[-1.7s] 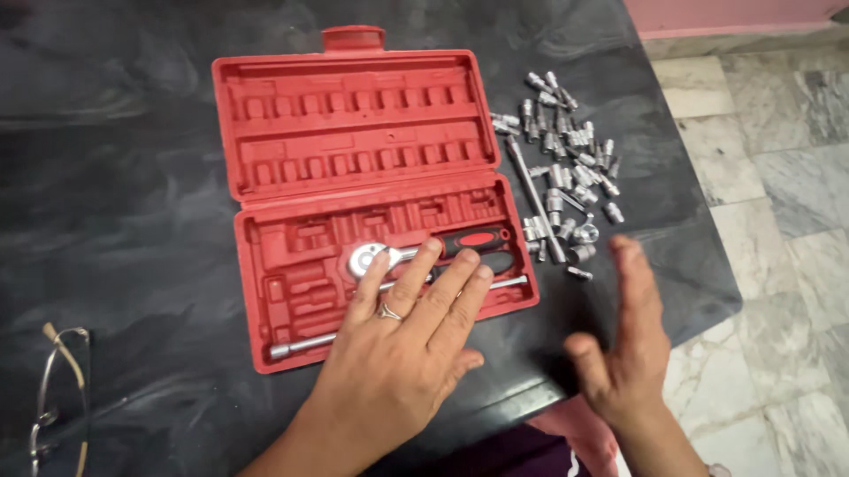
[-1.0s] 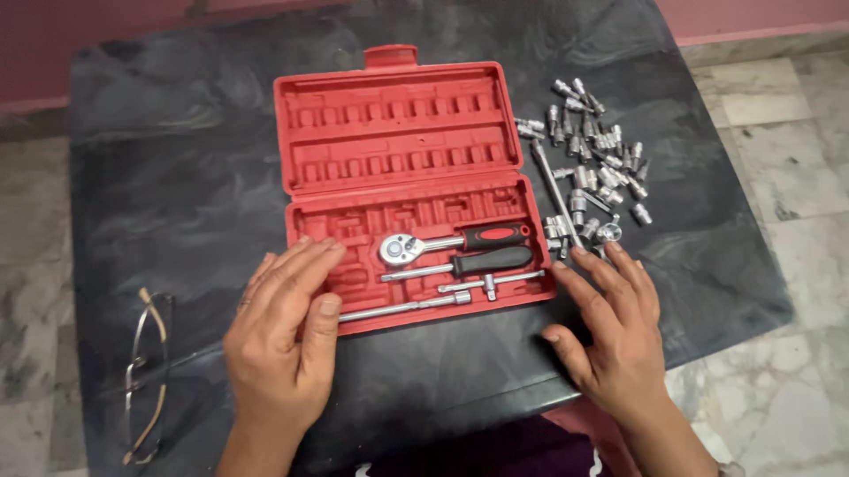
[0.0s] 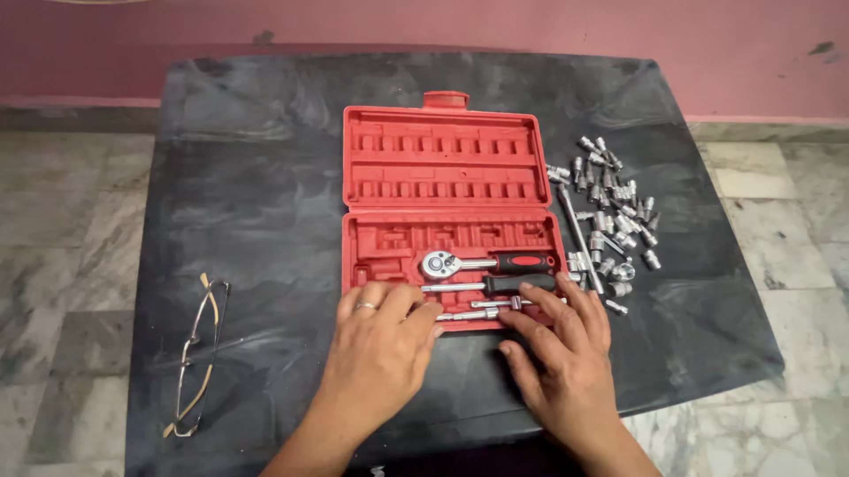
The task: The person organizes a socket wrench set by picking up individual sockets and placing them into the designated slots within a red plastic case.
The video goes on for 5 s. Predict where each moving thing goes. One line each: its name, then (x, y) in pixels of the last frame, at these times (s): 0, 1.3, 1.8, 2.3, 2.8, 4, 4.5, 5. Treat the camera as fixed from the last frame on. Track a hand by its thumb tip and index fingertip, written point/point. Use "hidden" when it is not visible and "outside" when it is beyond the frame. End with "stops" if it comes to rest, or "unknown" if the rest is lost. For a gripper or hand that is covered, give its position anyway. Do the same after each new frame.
medium chrome extension bar: hidden (387, 286) (370, 296) (450, 379) (469, 359) (515, 345) stops
short chrome extension bar: (471, 315) (473, 320) (473, 322) (475, 326) (477, 330) (476, 304) (386, 307) (406, 301)
left hand: (433, 333)/(434, 313) (381, 296)/(394, 273) (368, 283)/(387, 253) (429, 391)/(453, 370) (438, 374)/(457, 351) (465, 399)/(477, 360) (372, 372)/(380, 349) (375, 324)/(380, 298)
right hand: (503, 344)/(505, 314) (507, 334)/(496, 312) (488, 338)/(480, 316) (494, 343)/(463, 314) (492, 342)/(473, 325) (481, 314)/(477, 292) (408, 320)/(394, 299) (462, 319)/(447, 305)

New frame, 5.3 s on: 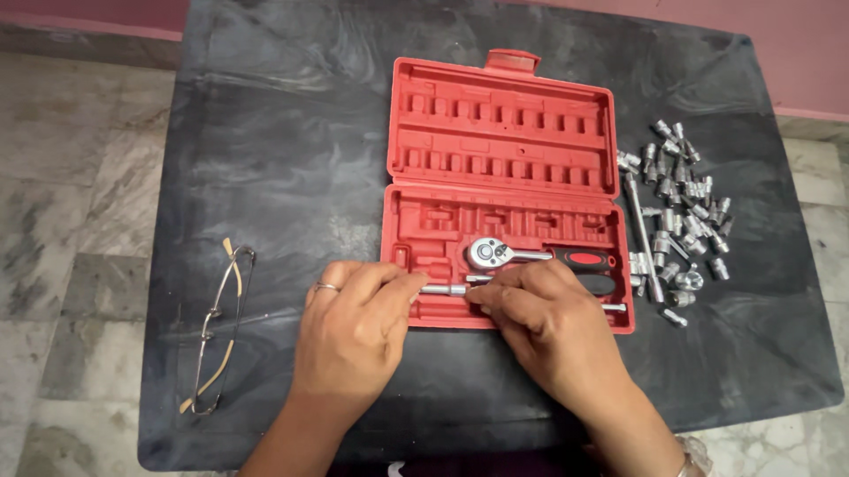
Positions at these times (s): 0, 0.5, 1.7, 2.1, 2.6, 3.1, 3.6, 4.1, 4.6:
small chrome bit socket: hidden hidden hidden hidden hidden hidden (641, 170) (551, 224) (535, 227)
left hand: (408, 304)/(422, 278) (345, 263)/(349, 234) (557, 274)/(583, 252) (536, 258)/(561, 235) (529, 257)/(549, 234) (526, 254)/(550, 227) (529, 249)/(547, 227) (539, 232)/(541, 197) (530, 226)/(536, 210)
right hand: (489, 311)/(473, 292) (652, 273)/(625, 249) (661, 237)/(665, 226) (684, 198)/(687, 188) (665, 141)/(663, 114) (686, 157)/(689, 145) (625, 170)/(631, 162) (569, 231)/(561, 222) (540, 247)/(550, 228)

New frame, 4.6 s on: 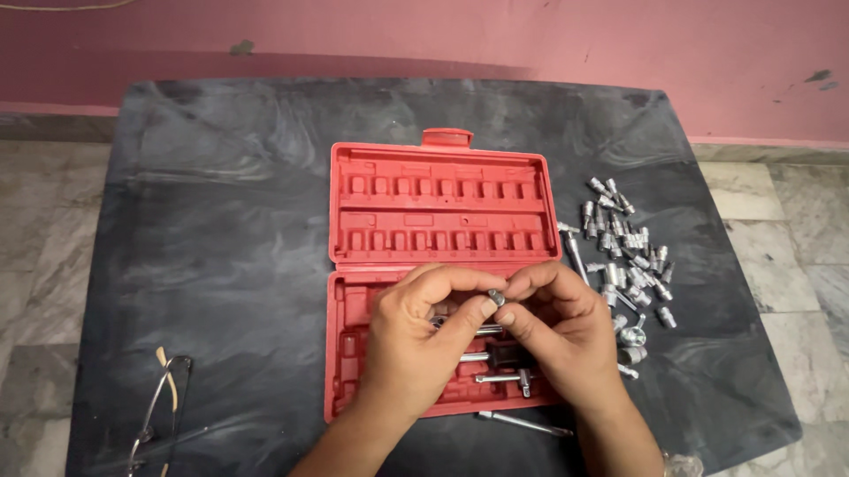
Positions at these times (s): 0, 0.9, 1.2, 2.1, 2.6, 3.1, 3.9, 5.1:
small chrome bit socket: (496, 298) (344, 238) (344, 218) (339, 229) (340, 229) (338, 233) (352, 229) (352, 229)
left hand: (490, 301)/(494, 284) (346, 219)/(333, 223) (354, 223)/(341, 214) (341, 237)/(328, 200) (339, 240)/(339, 201) (338, 240)/(342, 211) (321, 211)/(318, 195) (424, 272)/(429, 236)
right hand: (505, 313)/(512, 293) (492, 306)/(495, 298) (489, 306)/(492, 300) (478, 314)/(482, 307) (478, 313)/(483, 307) (477, 311)/(482, 301) (568, 228)/(569, 212) (445, 248)/(444, 228)

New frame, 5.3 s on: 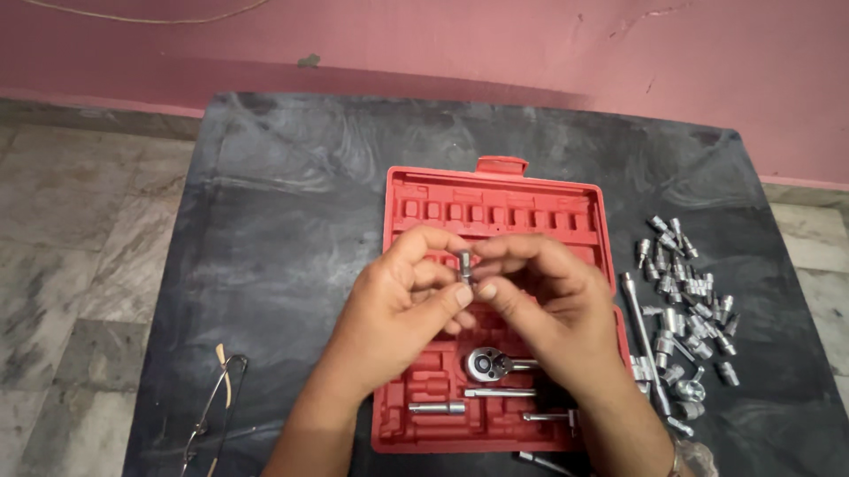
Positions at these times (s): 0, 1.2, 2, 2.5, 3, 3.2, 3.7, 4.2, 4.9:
long flexible extension bar: (646, 344) (646, 344) (646, 344) (646, 344) (646, 344) (646, 344) (646, 344) (638, 329) (693, 332)
small chrome bit socket: (466, 269) hidden (439, 251) stops
left hand: (467, 289)/(467, 253) (413, 289)/(407, 221) (493, 320)/(476, 252) (505, 318)/(491, 256) (507, 314)/(498, 247) (508, 312)/(501, 249) (516, 309)/(508, 247) (486, 280)/(491, 242) (465, 266)/(472, 235)
right hand: (485, 288)/(485, 254) (412, 253)/(420, 238) (496, 293)/(506, 246) (510, 295)/(521, 255) (656, 307)/(659, 275) (709, 330)/(714, 298) (680, 360)/(680, 349) (640, 344)/(649, 338) (691, 338)/(682, 341)

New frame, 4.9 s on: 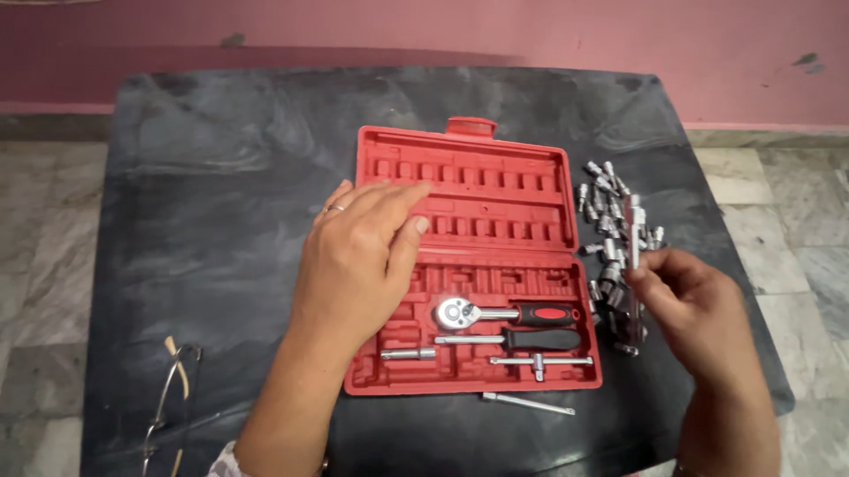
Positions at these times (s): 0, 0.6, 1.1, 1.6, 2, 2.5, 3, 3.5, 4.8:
short chrome extension bar: (409, 354) (409, 354) (409, 354) (409, 354) (429, 353) (410, 312) (390, 267) (389, 265) hidden
long flexible extension bar: (634, 262) (481, 284) (561, 307) (581, 312) (574, 318) (577, 311) (489, 335) (441, 353) (481, 340)
left hand: (418, 219)/(421, 188) (404, 214)/(407, 186) (420, 243)/(420, 224) (425, 328)/(424, 318) (418, 350)/(431, 335) (418, 310)/(426, 303) (390, 272)/(397, 261) (394, 274)/(402, 260) (470, 338)/(454, 332)
right hand: (633, 269)/(627, 274) (488, 291)/(497, 278) (568, 315)/(572, 302) (591, 321)/(595, 312) (583, 326)/(587, 317) (583, 321)/(585, 313) (504, 346)/(511, 334) (502, 347)/(498, 317) (574, 356)/(573, 343)

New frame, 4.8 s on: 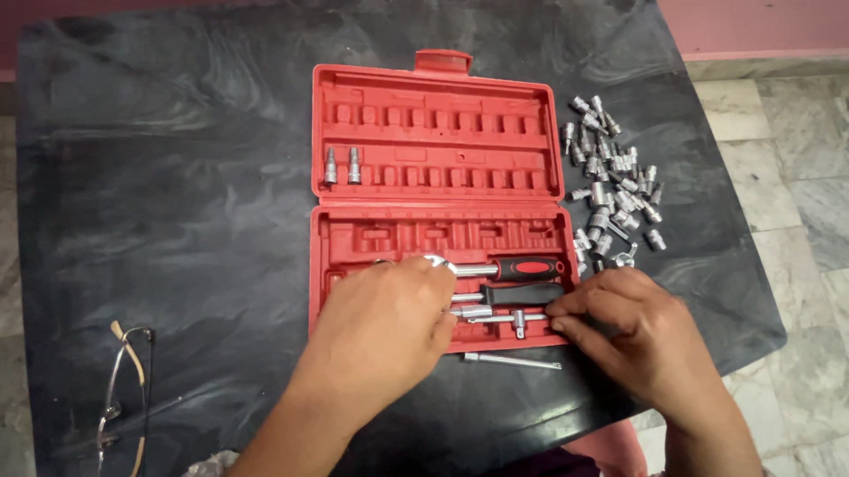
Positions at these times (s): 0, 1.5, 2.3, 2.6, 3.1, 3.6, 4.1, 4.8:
long flexible extension bar: (458, 313) (430, 291) (441, 312) (434, 326) (424, 342) (400, 350) (406, 345) (406, 345)
left hand: (446, 311)/(428, 305) (429, 293)/(423, 278) (447, 313)/(436, 309) (398, 273)/(390, 264) (361, 259)/(352, 250) (361, 265)/(347, 251) (362, 280)/(349, 261) (373, 297)/(362, 280)
right hand: (560, 322)/(559, 309) (553, 323)/(549, 303) (492, 327)/(492, 299) (508, 324)/(510, 309) (498, 346)/(504, 331) (490, 353)/(490, 336) (539, 324)/(539, 305) (532, 327)/(530, 316)

